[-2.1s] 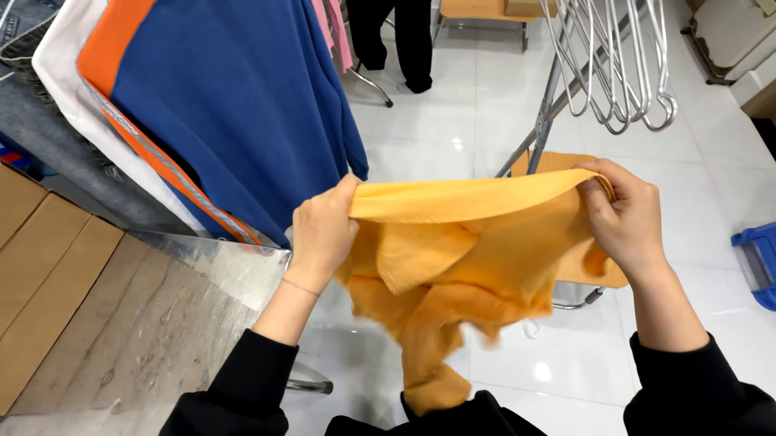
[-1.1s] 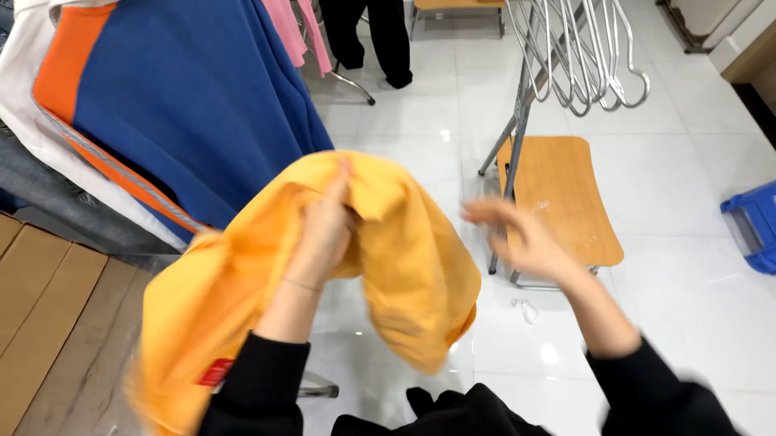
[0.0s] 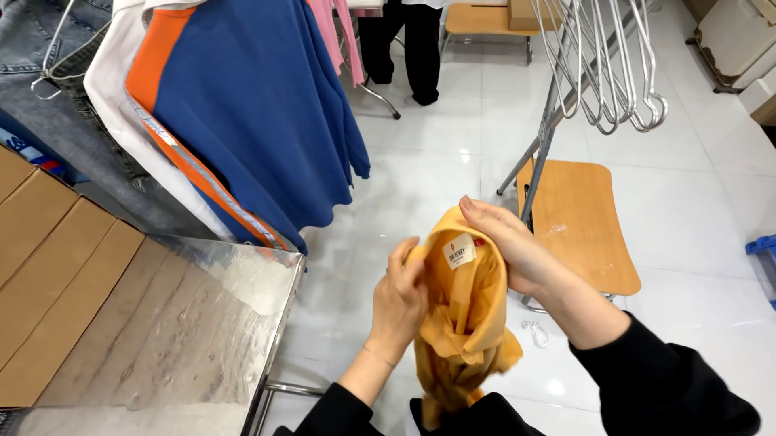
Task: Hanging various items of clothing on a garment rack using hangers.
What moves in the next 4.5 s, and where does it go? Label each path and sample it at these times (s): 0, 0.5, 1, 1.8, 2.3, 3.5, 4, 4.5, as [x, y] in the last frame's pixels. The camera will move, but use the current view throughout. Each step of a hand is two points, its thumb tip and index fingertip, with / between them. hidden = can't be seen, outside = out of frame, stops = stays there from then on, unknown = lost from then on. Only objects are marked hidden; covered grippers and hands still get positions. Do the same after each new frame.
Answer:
yellow collared shirt: [463, 309] [440, 249] [370, 200] [371, 237] [358, 155] [420, 254] [400, 258] [385, 250]
silver wire hanger: hidden hidden hidden [487, 193] [457, 186] [555, 146] [453, 170] [389, 186]
left hand: [413, 274]/[418, 254] [368, 193]/[389, 178] [349, 123]/[358, 109] [326, 139]/[330, 131] [435, 198]/[441, 175] [387, 128]/[364, 147] [311, 177]/[292, 180] [241, 198]/[251, 208]
right hand: [465, 207]/[449, 216] [523, 151]/[522, 131] [567, 22]/[574, 28] [555, 230]/[525, 201] [470, 230]/[449, 206] [499, 264]/[493, 247] [574, 191]/[582, 184] [539, 182]/[541, 170]

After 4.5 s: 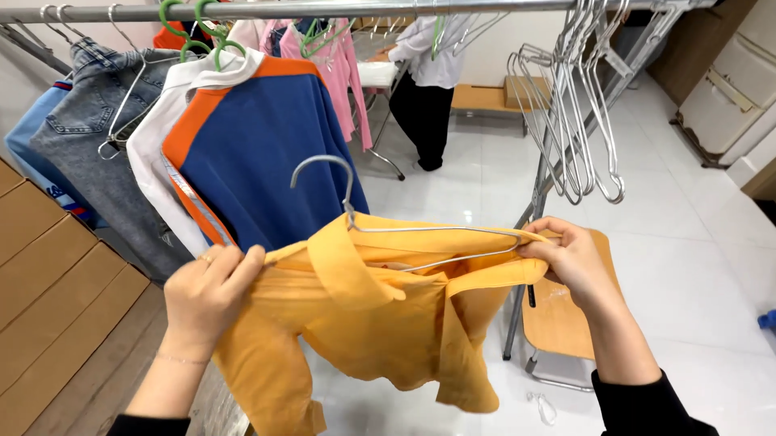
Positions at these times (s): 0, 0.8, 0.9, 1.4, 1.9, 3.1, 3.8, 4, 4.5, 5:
yellow collared shirt: [370, 309] [370, 329] [376, 325] [389, 225] [297, 162] [293, 171] stops
silver wire hanger: [382, 248] [389, 265] [402, 259] [372, 142] [261, 25] hidden hidden hidden hidden hidden
black T-shirt: hidden hidden hidden hidden hidden outside outside outside outside [200, 384]
left hand: [247, 254]/[254, 264] [283, 275]/[296, 277] [295, 258]/[296, 266] [322, 217]/[317, 212] [257, 164]/[273, 164] outside outside outside outside [229, 355]/[236, 310]
right hand: [523, 250]/[525, 238] [449, 285]/[446, 286] [459, 278]/[457, 281] [393, 187]/[385, 181] [255, 109]/[266, 104] [168, 352]/[164, 350] [102, 416]/[102, 415] [99, 410]/[100, 410] outside [287, 315]/[275, 309]

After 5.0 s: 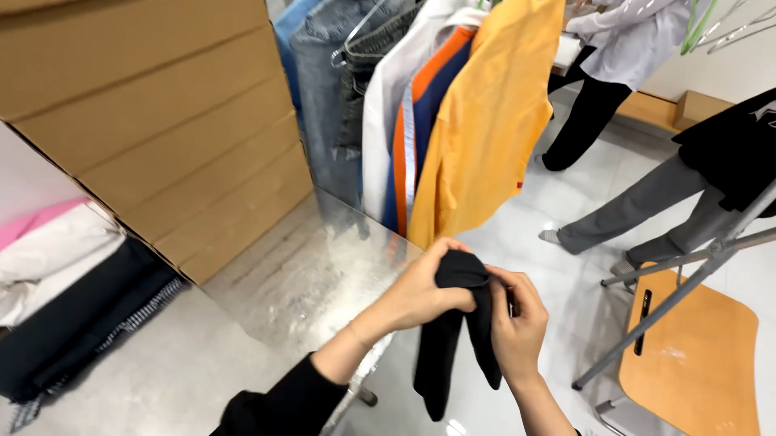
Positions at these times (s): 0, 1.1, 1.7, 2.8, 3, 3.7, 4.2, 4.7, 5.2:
black T-shirt: [458, 321] [605, 375] [619, 364] [588, 206] [517, 249] [626, 384] [673, 397] [657, 366] [582, 338]
left hand: [467, 302]/[468, 260] [451, 340]/[470, 319] [468, 304]/[492, 288] [552, 106]/[591, 111] [552, 134]/[548, 120] [602, 288]/[593, 272] [615, 317]/[642, 328] [591, 249]/[584, 224] [624, 210]/[648, 216]
right hand: [497, 281]/[485, 270] [670, 346]/[672, 344] [762, 351]/[734, 317] [515, 346]/[520, 321] [578, 328]/[572, 301] [629, 322]/[623, 305] [711, 300]/[692, 296] [729, 309]/[708, 295] outside

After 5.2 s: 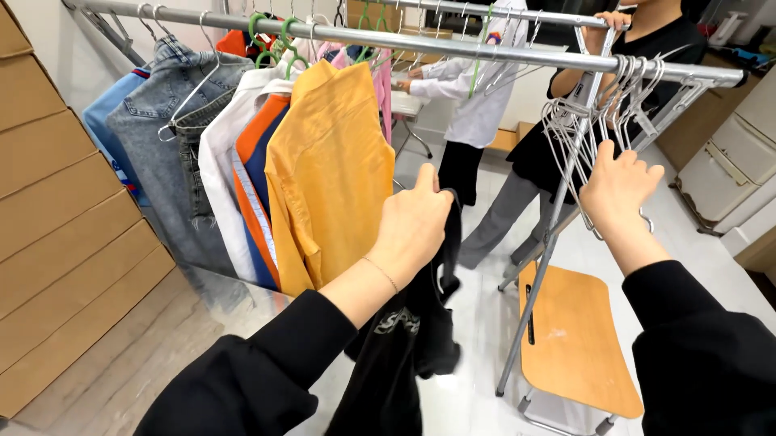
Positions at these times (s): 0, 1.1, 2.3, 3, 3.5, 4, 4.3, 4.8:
black T-shirt: [406, 333] [395, 330] [379, 339] [380, 355] [362, 362] [346, 337] [362, 279] [409, 342]
silver wire hanger: hidden hidden hidden hidden [533, 213] [482, 312] [445, 304] [496, 320]
left hand: [417, 215]/[433, 217] [376, 240]/[384, 243] [365, 260]/[373, 261] [367, 265]/[374, 267] [355, 261]/[376, 256] [327, 258]/[333, 250] [406, 292]/[416, 282] [394, 276]/[367, 276]
right hand: [591, 191]/[610, 161] [588, 170]/[591, 163] [581, 190]/[596, 181] [608, 170]/[611, 171] [579, 234]/[571, 242] [571, 379]/[555, 377] [497, 359]/[485, 350] [623, 357]/[558, 359]

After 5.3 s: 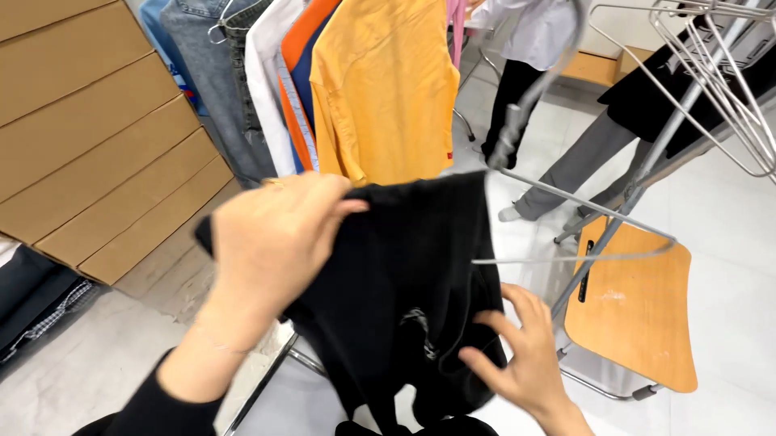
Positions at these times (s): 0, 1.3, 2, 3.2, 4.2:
black T-shirt: [394, 297] [484, 258] [424, 123] [386, 144] [386, 144]
silver wire hanger: [515, 218] [494, 148] outside hidden hidden
dark navy and green collared shirt: [30, 288] [30, 288] [30, 288] [30, 288] outside
left hand: [359, 194]/[332, 200] [463, 222]/[448, 197] [399, 78]/[415, 81] [117, 382]/[120, 371] outside
right hand: [468, 349]/[481, 324] [515, 228]/[517, 223] [409, 37]/[411, 24] [264, 262]/[260, 262] [223, 257]/[223, 255]

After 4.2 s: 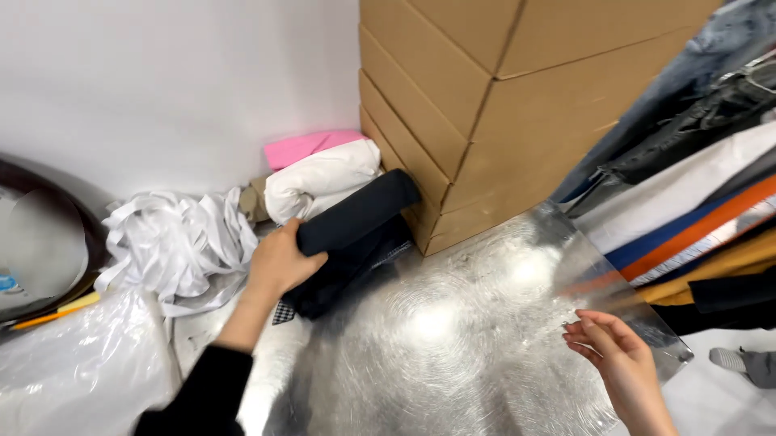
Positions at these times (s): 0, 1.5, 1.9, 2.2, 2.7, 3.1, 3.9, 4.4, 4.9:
dark navy and green collared shirt: [355, 218] outside outside outside outside outside outside outside outside
left hand: [323, 258]/[307, 231] outside outside outside outside outside outside outside outside
right hand: [585, 324]/[577, 317] outside outside outside outside outside outside outside outside

